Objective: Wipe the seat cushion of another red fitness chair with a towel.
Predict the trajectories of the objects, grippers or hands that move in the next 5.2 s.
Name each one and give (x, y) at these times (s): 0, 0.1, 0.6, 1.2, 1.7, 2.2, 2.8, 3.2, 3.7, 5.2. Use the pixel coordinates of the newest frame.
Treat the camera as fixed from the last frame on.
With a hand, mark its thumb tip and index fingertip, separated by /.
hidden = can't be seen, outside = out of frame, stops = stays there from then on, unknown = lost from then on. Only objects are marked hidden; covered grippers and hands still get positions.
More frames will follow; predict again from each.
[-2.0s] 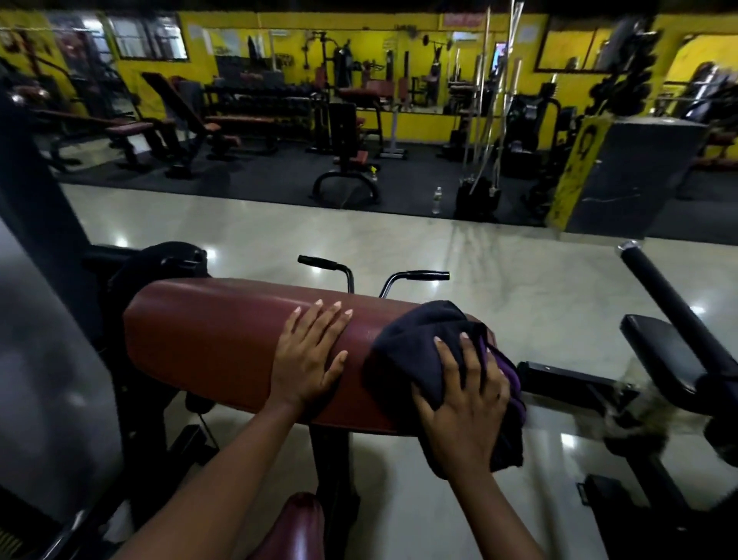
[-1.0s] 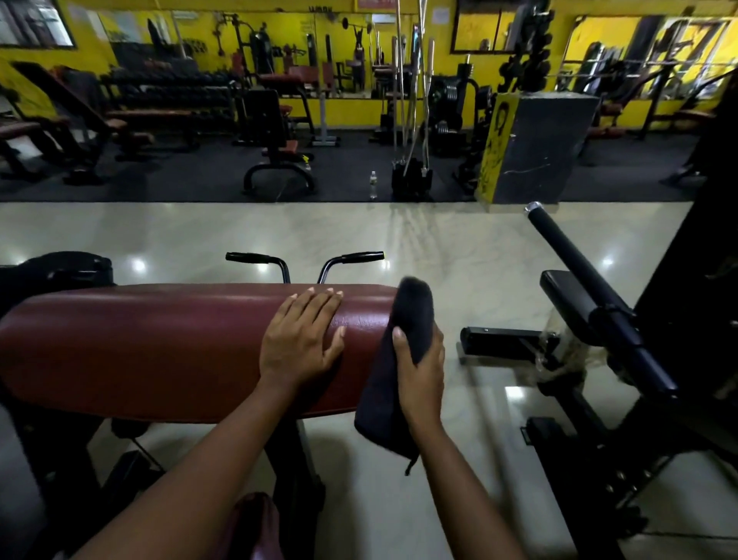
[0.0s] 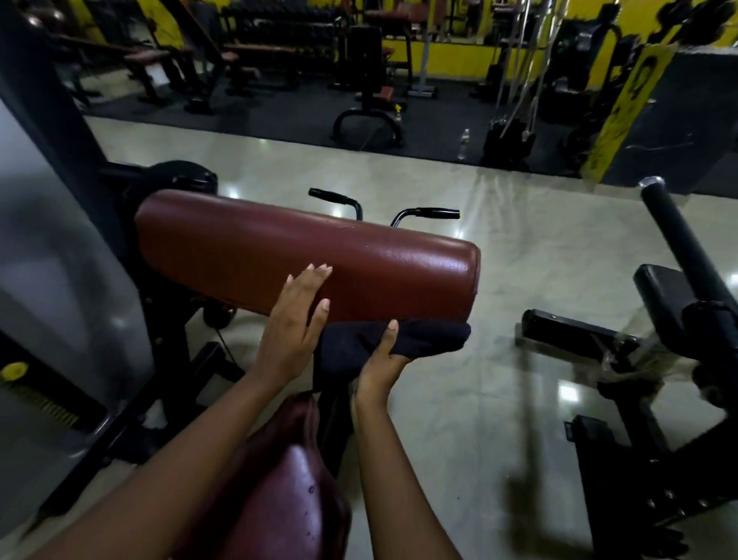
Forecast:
dark navy towel: (381, 344) (362, 360) (385, 424) (383, 347) (349, 340) (304, 331) (163, 284) (138, 250) (203, 313) (281, 229)
left hand: (326, 298)/(329, 267) (316, 314)/(322, 295) (326, 383)/(370, 378) (328, 325)/(355, 323) (289, 311)/(311, 312) (244, 305)/(276, 303) (123, 226)/(153, 254) (132, 185)/(148, 205) (144, 271)/(177, 300) (298, 316)/(299, 322)
right hand: (393, 323)/(413, 330) (375, 337)/(387, 340) (352, 393)/(350, 369) (397, 303)/(369, 288) (313, 267)/(302, 211) (285, 265)/(280, 203) (223, 248)/(221, 189) (221, 246)/(219, 188) (221, 241)/(214, 195) (287, 249)/(261, 234)

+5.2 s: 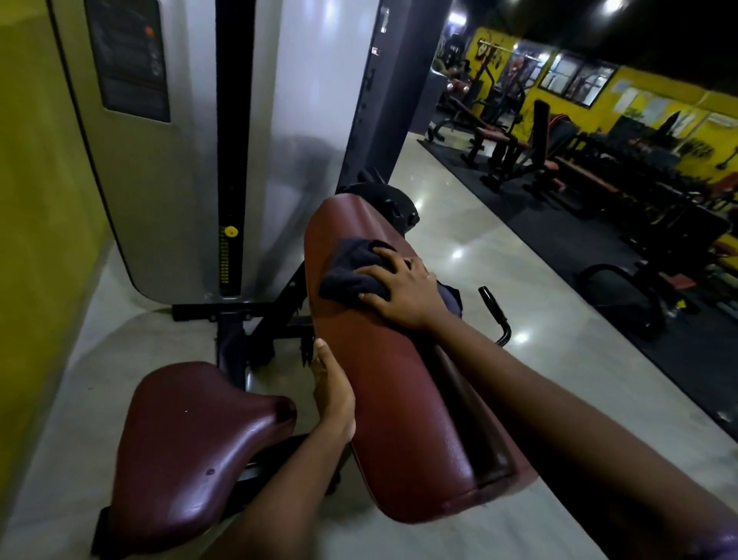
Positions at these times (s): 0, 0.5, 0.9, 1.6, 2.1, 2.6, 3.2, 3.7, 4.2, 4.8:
dark navy towel: (375, 275) (400, 381) (246, 383) (162, 448) (170, 404) (234, 416) (253, 423) (238, 448) (221, 479) (146, 505)
left hand: (316, 342)/(326, 351) (287, 345)/(310, 355) (153, 363)/(178, 387) (105, 436)/(133, 437) (120, 424)/(134, 433) (135, 421)/(131, 432) (140, 428)/(127, 439) (137, 428)/(129, 439) (133, 432)/(125, 440) (65, 470)/(94, 466)
right hand: (361, 291)/(360, 266) (364, 397)/(352, 367) (211, 385)/(220, 355) (126, 453)/(161, 420) (143, 402)/(158, 376) (217, 404)/(244, 389) (243, 403)/(268, 388) (239, 428)/(279, 429) (224, 452)/(263, 440) (120, 558)/(118, 495)

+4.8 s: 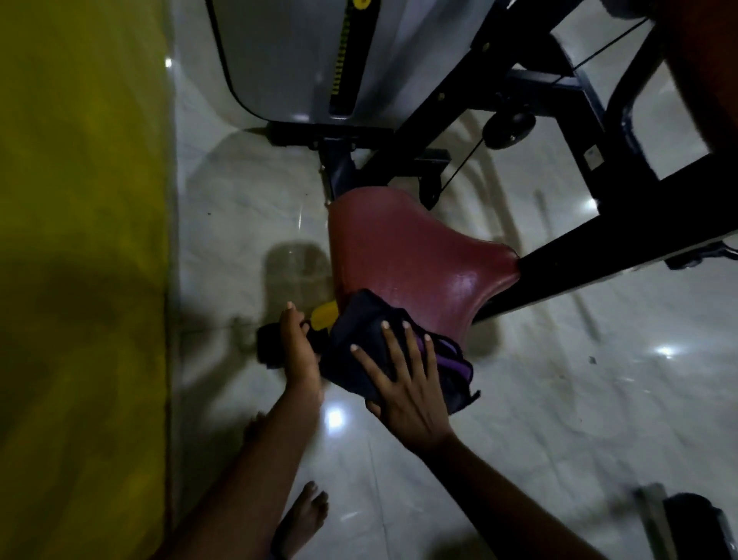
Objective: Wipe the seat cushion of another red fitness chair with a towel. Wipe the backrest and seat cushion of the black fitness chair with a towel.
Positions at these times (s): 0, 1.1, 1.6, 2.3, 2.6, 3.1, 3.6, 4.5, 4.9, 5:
dark navy towel: (386, 352) (367, 222) (450, 244) (406, 319) (512, 411) outside outside outside outside outside
left hand: (293, 307)/(310, 304) (335, 222)/(342, 246) (352, 234)/(331, 248) (349, 259)/(344, 266) (438, 304)/(415, 288) outside outside outside outside outside
right hand: (367, 397)/(358, 340) (331, 222)/(326, 210) (428, 220)/(436, 205) (389, 324)/(398, 286) (531, 364)/(528, 310) outside outside outside outside outside

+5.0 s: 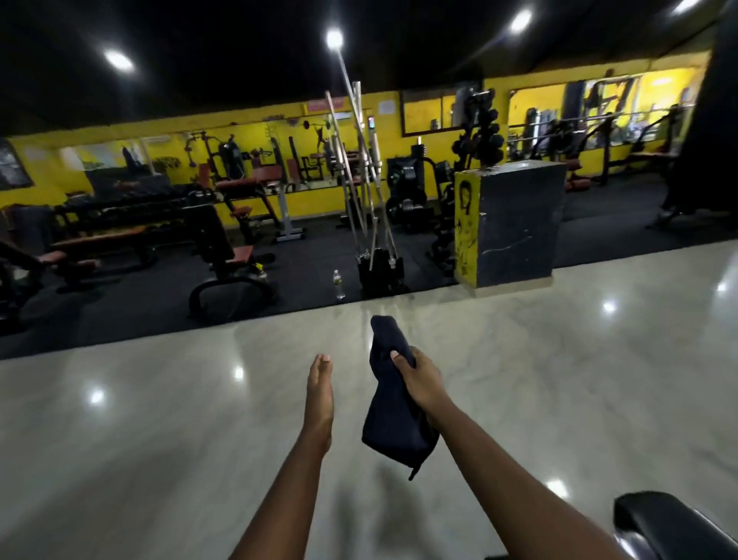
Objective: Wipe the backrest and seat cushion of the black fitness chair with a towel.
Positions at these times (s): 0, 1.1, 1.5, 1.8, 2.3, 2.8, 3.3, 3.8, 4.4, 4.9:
dark navy towel: (398, 398) (533, 234) (624, 220) (679, 205) outside outside outside outside outside outside
left hand: (327, 358)/(320, 352) (511, 209)/(512, 211) (607, 191)/(611, 194) (662, 179)/(666, 181) outside outside outside outside outside outside
right hand: (399, 354)/(392, 353) (544, 214)/(544, 217) (640, 197)/(643, 201) (692, 185)/(697, 190) outside outside outside outside outside outside

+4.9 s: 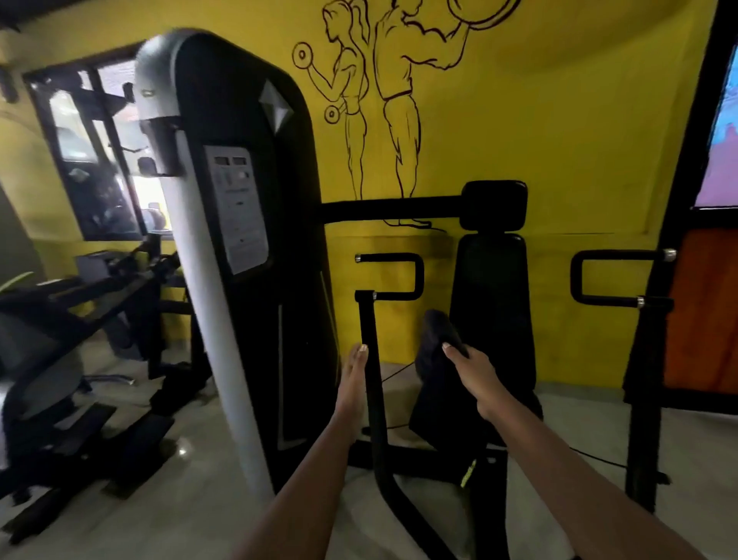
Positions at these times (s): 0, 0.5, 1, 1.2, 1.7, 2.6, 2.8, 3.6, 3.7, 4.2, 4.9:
dark navy towel: (444, 387) (438, 304) (460, 280) (473, 270) (488, 259) (490, 242) (489, 243) (489, 277) (489, 292) (507, 282) (510, 317)
left hand: (364, 343)/(357, 336) (391, 274)/(392, 272) (435, 247)/(438, 246) (448, 241)/(450, 241) (467, 237)/(467, 236) (468, 235)/(470, 238) (468, 236)/(469, 239) (459, 248)/(458, 235) (457, 250)/(462, 235) (470, 268)/(484, 262) (468, 280)/(483, 275)
right hand: (441, 338)/(442, 346) (441, 280)/(440, 287) (469, 259)/(468, 263) (481, 257)/(481, 261) (489, 254)/(496, 258) (478, 236)/(490, 234) (484, 236)/(495, 234) (484, 270)/(498, 275) (490, 283)/(501, 292) (505, 274)/(520, 279) (513, 307)/(522, 317)

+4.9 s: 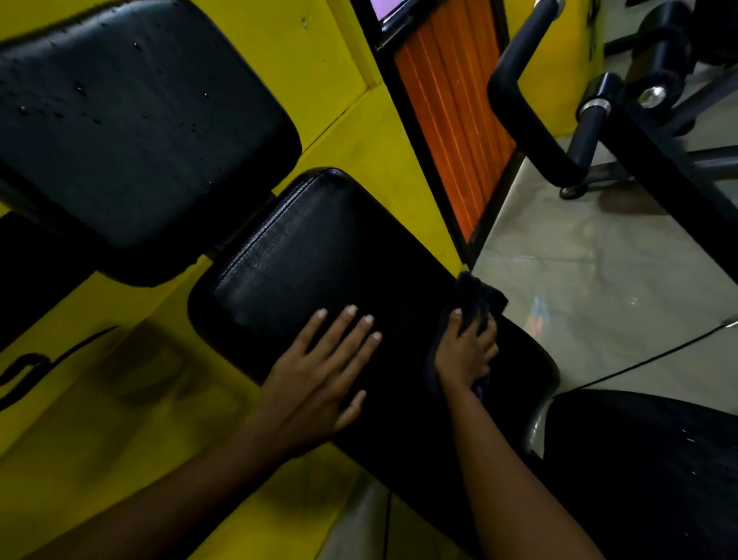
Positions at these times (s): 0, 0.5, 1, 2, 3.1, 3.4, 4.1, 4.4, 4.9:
dark navy towel: (467, 333) (441, 414) (479, 388) (493, 440) (536, 373) (398, 241) (280, 233) (271, 241) (343, 185)
left hand: (358, 382)/(362, 328) (379, 395)/(384, 342) (390, 407)/(395, 348) (445, 406)/(447, 355) (400, 401)/(364, 360) (272, 364)/(201, 340) (262, 321)/(214, 316) (261, 315)/(207, 318) (348, 305)/(309, 259)
right hand: (455, 312)/(473, 309) (416, 397)/(440, 382) (463, 370)/(483, 355) (462, 424)/(478, 409) (541, 362)/(517, 337) (401, 223)/(390, 220) (288, 233)/(266, 212) (251, 260)/(246, 232) (328, 179)/(331, 161)

